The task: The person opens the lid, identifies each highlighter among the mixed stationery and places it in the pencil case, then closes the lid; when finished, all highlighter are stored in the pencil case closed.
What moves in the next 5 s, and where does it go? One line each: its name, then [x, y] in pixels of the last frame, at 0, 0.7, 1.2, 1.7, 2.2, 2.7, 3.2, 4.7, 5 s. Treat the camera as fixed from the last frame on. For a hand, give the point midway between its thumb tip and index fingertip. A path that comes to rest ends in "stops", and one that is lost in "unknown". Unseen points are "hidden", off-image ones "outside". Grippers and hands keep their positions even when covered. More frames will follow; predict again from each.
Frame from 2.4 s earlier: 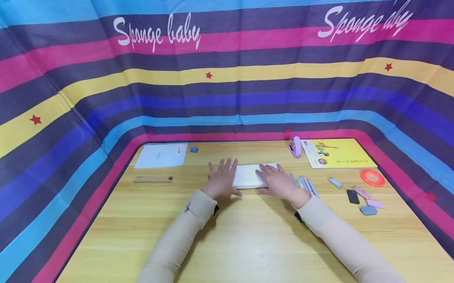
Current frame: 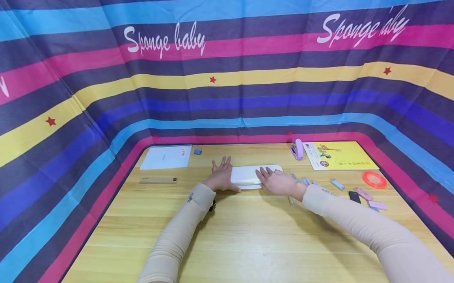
white pencil case: [257, 177] [256, 177] [255, 176] [255, 175] [254, 168] stops
right hand: [258, 179] [259, 178] [260, 173] [259, 166] [254, 148] unknown

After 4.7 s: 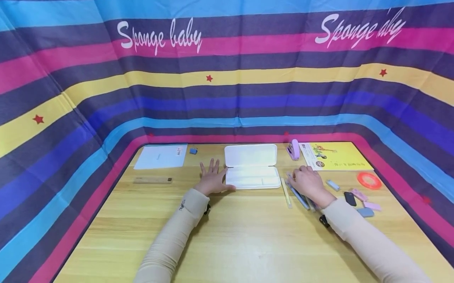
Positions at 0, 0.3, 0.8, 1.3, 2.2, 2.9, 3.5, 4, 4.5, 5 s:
pale gray-blue highlighter: hidden hidden hidden [286, 171] [247, 174] [247, 174] [248, 174] [256, 174] stops
right hand: [292, 181] [294, 182] [294, 180] [287, 172] [254, 174] [253, 174] [254, 174] [271, 170] [294, 182] [292, 186]

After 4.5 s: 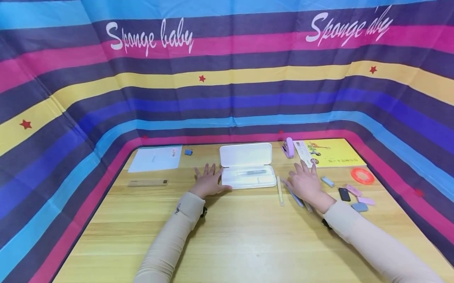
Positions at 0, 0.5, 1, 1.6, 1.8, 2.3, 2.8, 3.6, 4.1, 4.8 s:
periwinkle highlighter: [294, 196] [292, 193] [291, 190] [286, 183] [282, 179] [260, 171] [251, 173] [247, 173] [247, 174] [251, 175]
right hand: [288, 180] [286, 184] [291, 186] [286, 182] [282, 179] [259, 171] [248, 171] [246, 171] [247, 173] [271, 172]

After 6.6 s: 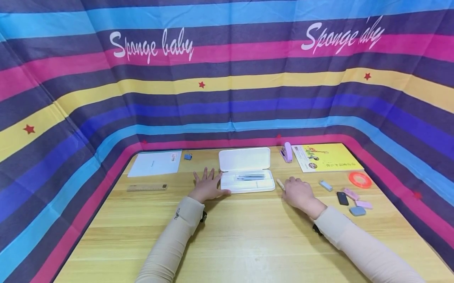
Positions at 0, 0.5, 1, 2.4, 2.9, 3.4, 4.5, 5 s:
pale yellow-green highlighter: [284, 189] [280, 180] [259, 171] [246, 174] stops
right hand: [288, 193] [282, 184] [262, 177] [248, 179] [266, 176] [289, 182] [298, 190] [296, 189]

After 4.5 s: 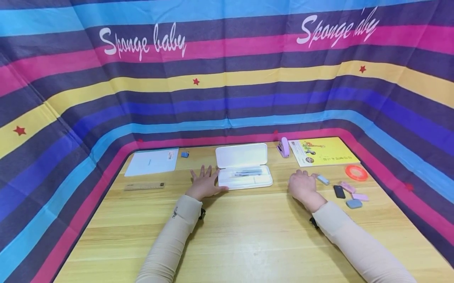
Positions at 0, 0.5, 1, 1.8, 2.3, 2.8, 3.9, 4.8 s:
cream yellow highlighter: hidden [292, 185] [285, 177] [243, 173] [241, 177] stops
right hand: [294, 185] [293, 184] [286, 174] [238, 173] [233, 177] [236, 178] [290, 183] [294, 184]

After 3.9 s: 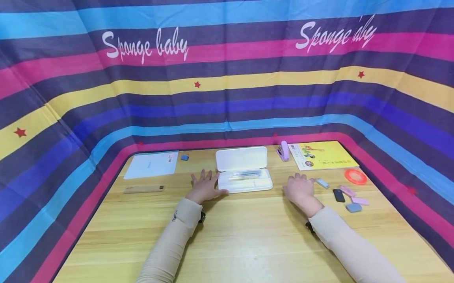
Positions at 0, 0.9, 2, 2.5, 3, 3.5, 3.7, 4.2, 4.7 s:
light blue highlighter: hidden [293, 188] [248, 171] [244, 173] stops
right hand: [289, 185] [293, 186] [246, 172] [241, 175] [242, 176] [256, 176] [266, 176] [288, 185] [299, 187]

